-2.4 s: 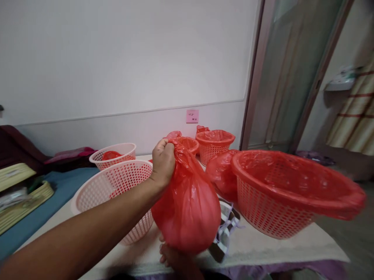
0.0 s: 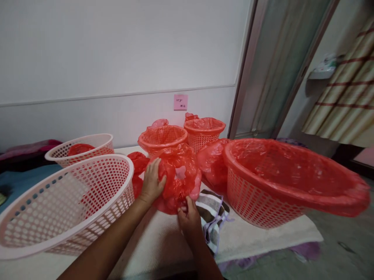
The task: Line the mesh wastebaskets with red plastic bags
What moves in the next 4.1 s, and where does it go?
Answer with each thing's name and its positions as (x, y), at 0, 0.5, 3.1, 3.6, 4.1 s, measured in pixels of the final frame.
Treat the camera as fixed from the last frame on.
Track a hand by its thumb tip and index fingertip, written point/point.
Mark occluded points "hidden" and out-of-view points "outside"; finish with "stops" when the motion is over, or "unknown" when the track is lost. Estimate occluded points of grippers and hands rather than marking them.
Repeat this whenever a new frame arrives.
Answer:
filled red plastic bag: (176, 179) (175, 181) (168, 186) stops
brown and white striped cloth: (212, 218) (212, 218) (138, 261) (160, 241) (161, 239)
left hand: (166, 177)/(163, 160) (184, 195)/(181, 181) unknown
right hand: (181, 209)/(182, 196) (180, 214)/(177, 212) (156, 235)/(155, 226) (163, 224)/(164, 218) (164, 222)/(166, 214)

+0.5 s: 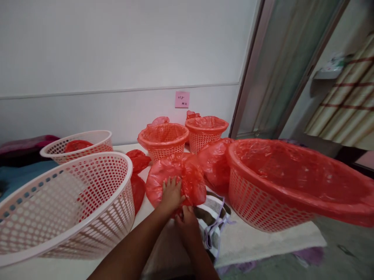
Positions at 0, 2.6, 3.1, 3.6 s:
filled red plastic bag: (175, 180) (168, 187) stops
brown and white striped cloth: (211, 221) (135, 267) (159, 245) (160, 242)
right hand: (179, 216)/(177, 214) (154, 239)/(153, 228) (162, 227)/(163, 220) (163, 224)/(165, 216)

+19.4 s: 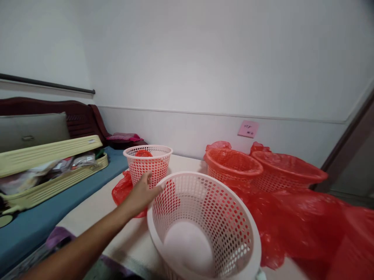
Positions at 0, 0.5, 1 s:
empty pink mesh wastebasket: (202, 229) (202, 269) outside
left hand: (162, 182)/(155, 172) (148, 250)/(154, 207) outside

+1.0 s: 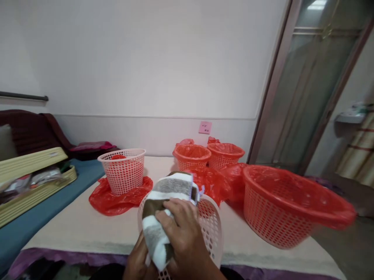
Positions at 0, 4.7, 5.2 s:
empty pink mesh wastebasket: (196, 229) hidden (196, 242)
brown and white striped cloth: (167, 214) (169, 250) (169, 258)
right hand: (164, 238)/(155, 214) (174, 230)/(170, 230) unknown

